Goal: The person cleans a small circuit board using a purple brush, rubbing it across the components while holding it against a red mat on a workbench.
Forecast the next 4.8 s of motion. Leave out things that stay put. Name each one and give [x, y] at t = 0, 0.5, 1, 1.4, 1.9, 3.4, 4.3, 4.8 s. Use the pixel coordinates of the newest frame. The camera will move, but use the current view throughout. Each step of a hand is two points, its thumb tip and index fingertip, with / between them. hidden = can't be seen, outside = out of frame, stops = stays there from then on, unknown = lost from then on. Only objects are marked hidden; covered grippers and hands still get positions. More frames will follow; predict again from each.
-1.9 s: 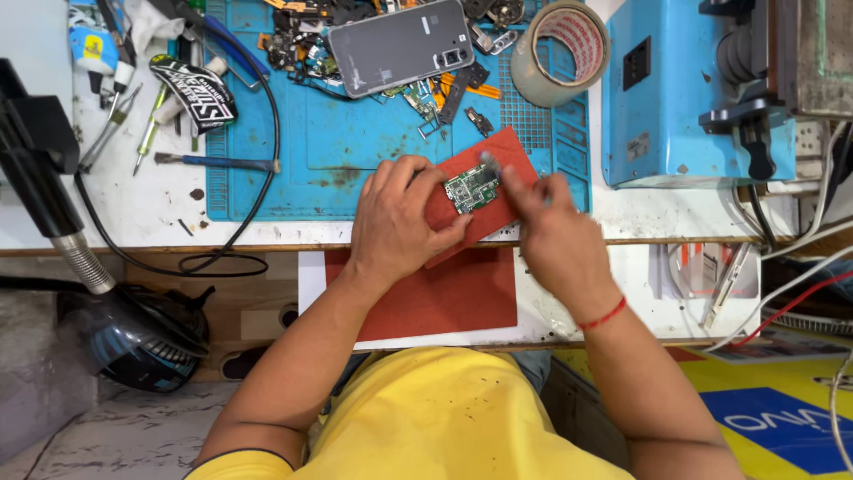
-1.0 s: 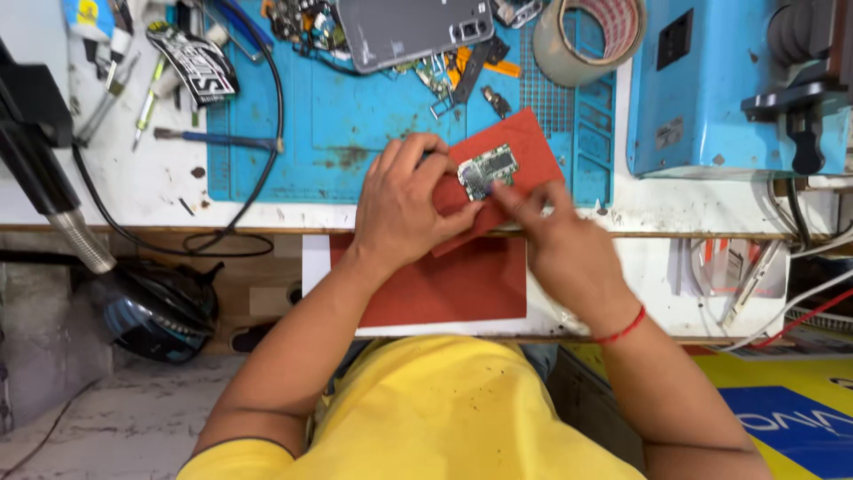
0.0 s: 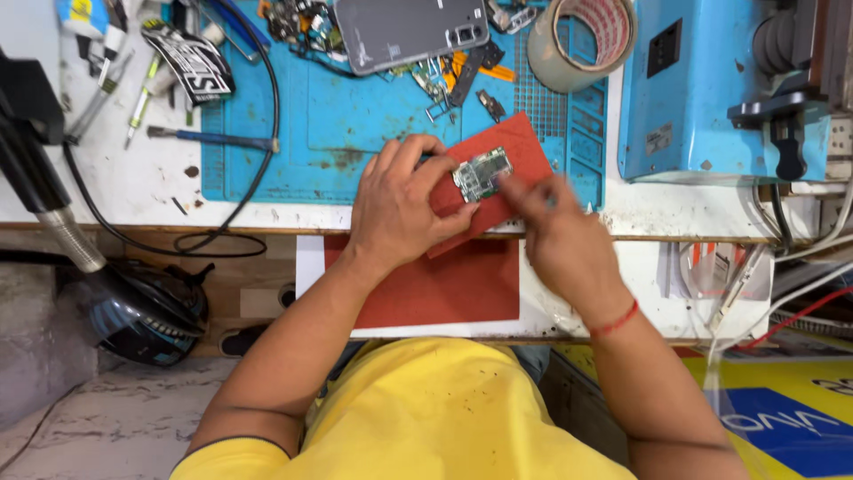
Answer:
purple-handled brush: [505, 183] [499, 187] [517, 181] [487, 189] [496, 187] [472, 194] [488, 191] [486, 198]
right hand: [535, 211]/[504, 169] [532, 220]/[503, 178] [539, 219]/[515, 178] [521, 224]/[494, 186] [524, 224]/[498, 187] [514, 221]/[483, 185] [525, 226]/[497, 184] [527, 226]/[500, 189]

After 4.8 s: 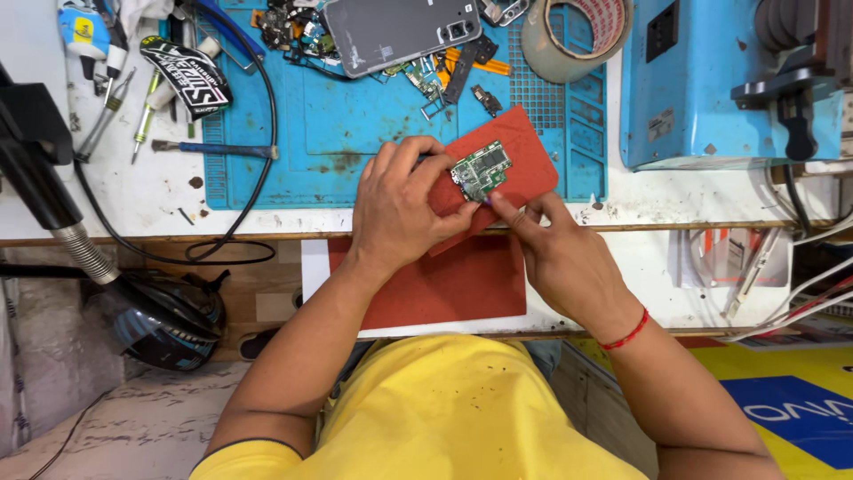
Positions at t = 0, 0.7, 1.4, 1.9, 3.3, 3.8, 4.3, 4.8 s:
purple-handled brush: [488, 197] [509, 176] [501, 177] [483, 190] [493, 175] [513, 161] [517, 158] [491, 169]
right hand: [530, 224]/[501, 188] [536, 219]/[510, 182] [527, 210]/[503, 167] [513, 224]/[485, 188] [523, 225]/[491, 182] [529, 211]/[504, 175] [542, 214]/[514, 172] [521, 219]/[492, 174]

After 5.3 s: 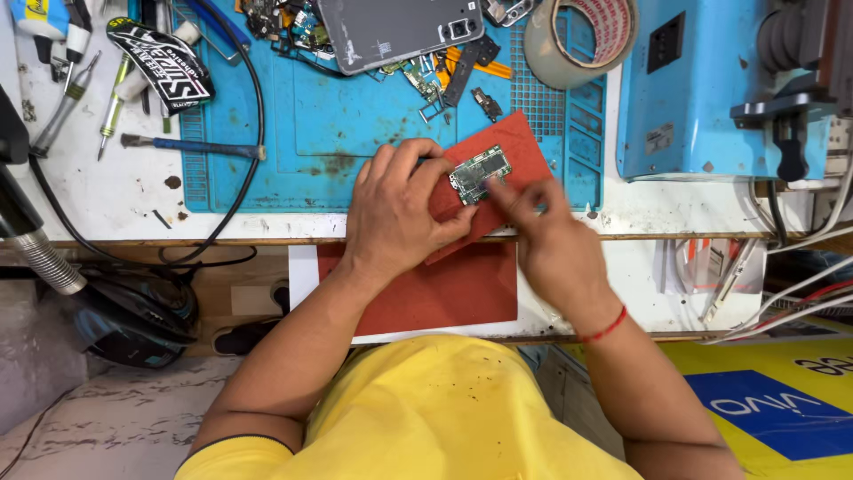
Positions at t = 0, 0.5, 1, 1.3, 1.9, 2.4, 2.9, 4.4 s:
purple-handled brush: [488, 183] [491, 176] [506, 173] [504, 154] [463, 199] [497, 178] [479, 153] [487, 176]
right hand: [525, 220]/[498, 175] [524, 213]/[492, 170] [532, 218]/[506, 174] [530, 189]/[505, 153] [522, 223]/[478, 189] [522, 227]/[498, 184] [511, 209]/[491, 155] [522, 222]/[498, 175]

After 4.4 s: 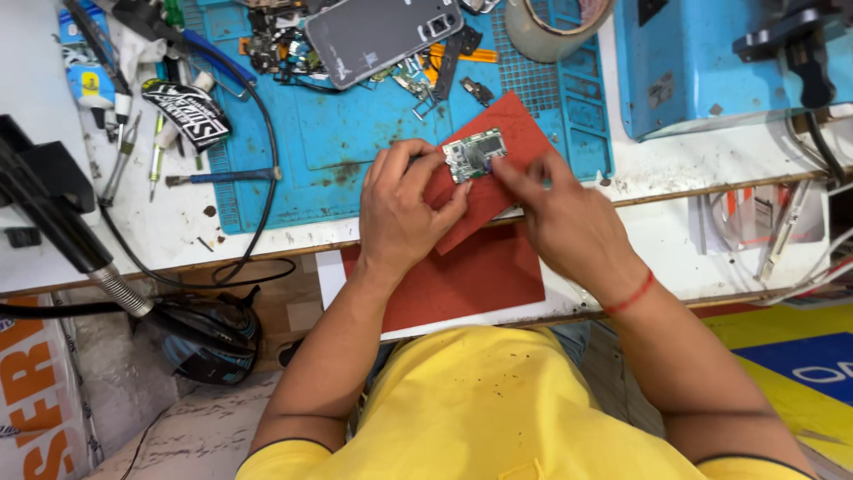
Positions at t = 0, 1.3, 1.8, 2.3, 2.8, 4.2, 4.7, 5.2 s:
purple-handled brush: [489, 163] [437, 177] [425, 165] [430, 168] [428, 179] [426, 171] [440, 186] [434, 181]
small green circuit board: [476, 155] [462, 147] [459, 153] [467, 157] [464, 163] [466, 162] [466, 157] [462, 164]
left hand: [465, 187]/[445, 157] [454, 203]/[450, 185] [413, 187]/[414, 169] [419, 191]/[419, 172] [413, 198]/[420, 190] [414, 186]/[418, 182] [424, 203]/[434, 194] [423, 200]/[431, 193]
right hand: [531, 202]/[499, 160] [460, 230]/[460, 176] [484, 168]/[477, 126] [494, 160]/[480, 130] [494, 162]/[481, 139] [496, 160]/[485, 140] [503, 159]/[490, 135] [501, 164]/[486, 142]

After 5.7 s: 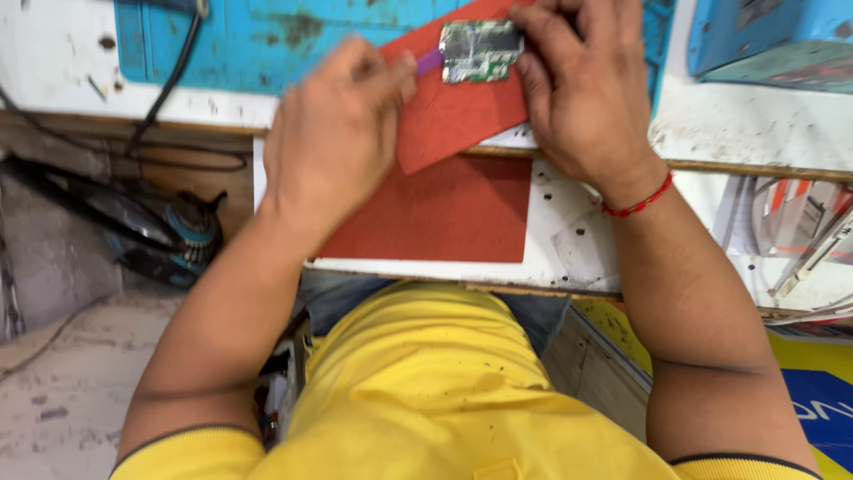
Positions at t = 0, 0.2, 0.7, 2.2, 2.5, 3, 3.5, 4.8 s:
purple-handled brush: [428, 63] [441, 66] [418, 58] [435, 70] [456, 92] [447, 82] [459, 89] [412, 48]
left hand: [401, 76]/[413, 81] [413, 90]/[424, 83] [391, 79]/[398, 86] [406, 91]/[427, 82] [424, 116]/[438, 101] [417, 108]/[428, 93] [422, 115]/[440, 100] [395, 66]/[401, 50]

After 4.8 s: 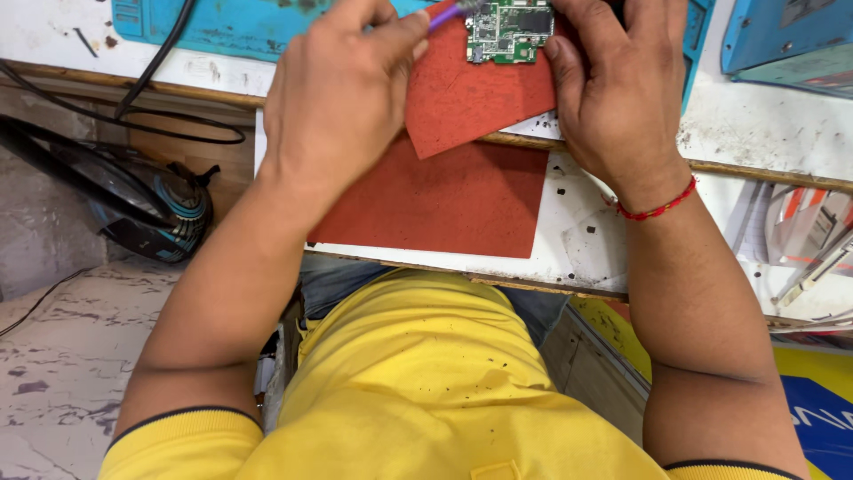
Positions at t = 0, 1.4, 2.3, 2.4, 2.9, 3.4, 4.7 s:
purple-handled brush: [441, 19] [482, 74] [477, 28] [505, 47] [503, 37] [493, 47] [443, 19]
left hand: [423, 37]/[430, 21] [442, 100]/[460, 83] [450, 47]/[464, 34] [456, 79]/[484, 49] [462, 65]/[479, 42] [448, 77]/[468, 55] [418, 46]/[431, 30]
right hand: [565, 55]/[558, 10] [565, 41]/[564, 1] [570, 40]/[562, 7] [574, 33]/outside [568, 38]/[558, 1] [567, 41]/[563, 1] [550, 50]/[556, 3]

